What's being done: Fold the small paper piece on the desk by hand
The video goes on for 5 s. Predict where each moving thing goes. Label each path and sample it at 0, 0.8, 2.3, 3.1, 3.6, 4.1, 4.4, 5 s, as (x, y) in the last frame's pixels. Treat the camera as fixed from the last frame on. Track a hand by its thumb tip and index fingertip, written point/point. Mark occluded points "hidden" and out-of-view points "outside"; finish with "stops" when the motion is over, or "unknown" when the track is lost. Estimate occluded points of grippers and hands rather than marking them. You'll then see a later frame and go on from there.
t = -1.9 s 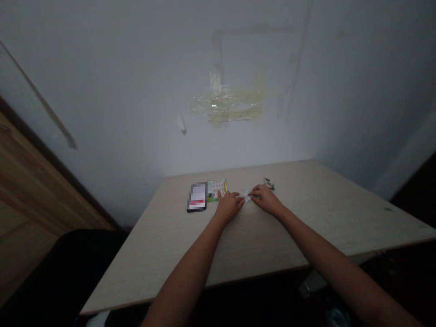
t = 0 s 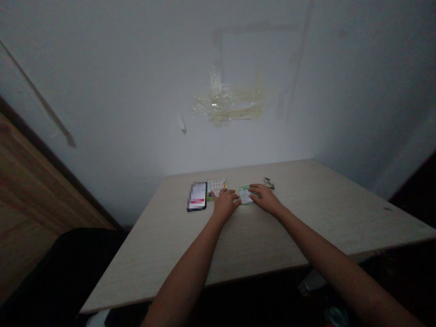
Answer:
right hand: (250, 196)/(247, 190) (250, 198)/(247, 192) (250, 199)/(247, 194) (252, 195)/(251, 195) (252, 194)/(251, 194) (254, 197)/(251, 195) (254, 199)/(251, 195) (255, 205)/(251, 195)

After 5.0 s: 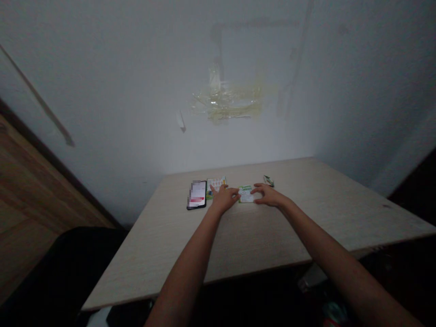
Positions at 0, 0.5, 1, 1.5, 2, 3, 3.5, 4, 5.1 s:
left hand: (240, 196)/(240, 193) (245, 198)/(241, 195) (245, 199)/(245, 193) stops
right hand: (255, 202)/(251, 193) (255, 199)/(251, 194) (254, 194)/(252, 192) (253, 191)/(250, 188) (253, 191)/(250, 186) (253, 193)/(251, 191) (254, 198)/(251, 192) (255, 202)/(251, 192) (252, 192)/(250, 193)

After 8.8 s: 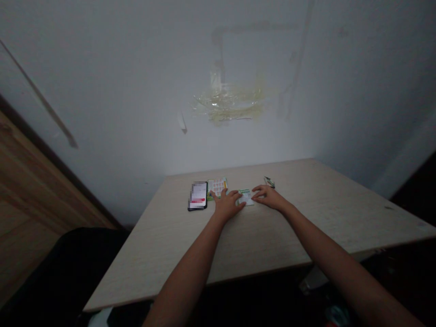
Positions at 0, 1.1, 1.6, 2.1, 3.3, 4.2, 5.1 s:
right hand: (254, 199)/(252, 199) (251, 192)/(249, 192) (250, 190)/(249, 190) (251, 192)/(249, 190) (253, 199)/(250, 194) (254, 205)/(250, 195) (253, 197)/(252, 198)

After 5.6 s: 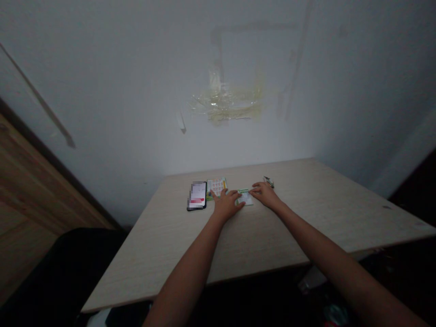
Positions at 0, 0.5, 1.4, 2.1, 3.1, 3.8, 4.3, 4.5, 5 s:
right hand: (251, 192)/(250, 192) (250, 191)/(248, 190) (250, 193)/(249, 192) (252, 199)/(249, 195) (253, 203)/(250, 196) (252, 196)/(250, 196) (251, 191)/(249, 192) stops

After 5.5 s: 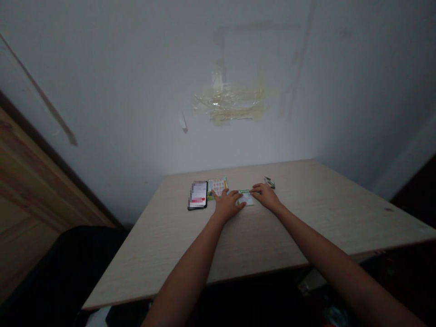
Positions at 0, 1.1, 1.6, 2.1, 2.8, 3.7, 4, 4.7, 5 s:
right hand: (251, 193)/(250, 192) (253, 203)/(250, 195) (254, 205)/(251, 195) (254, 200)/(253, 200) (252, 194)/(250, 195) (250, 193)/(248, 190) (249, 202)/(246, 196) stops

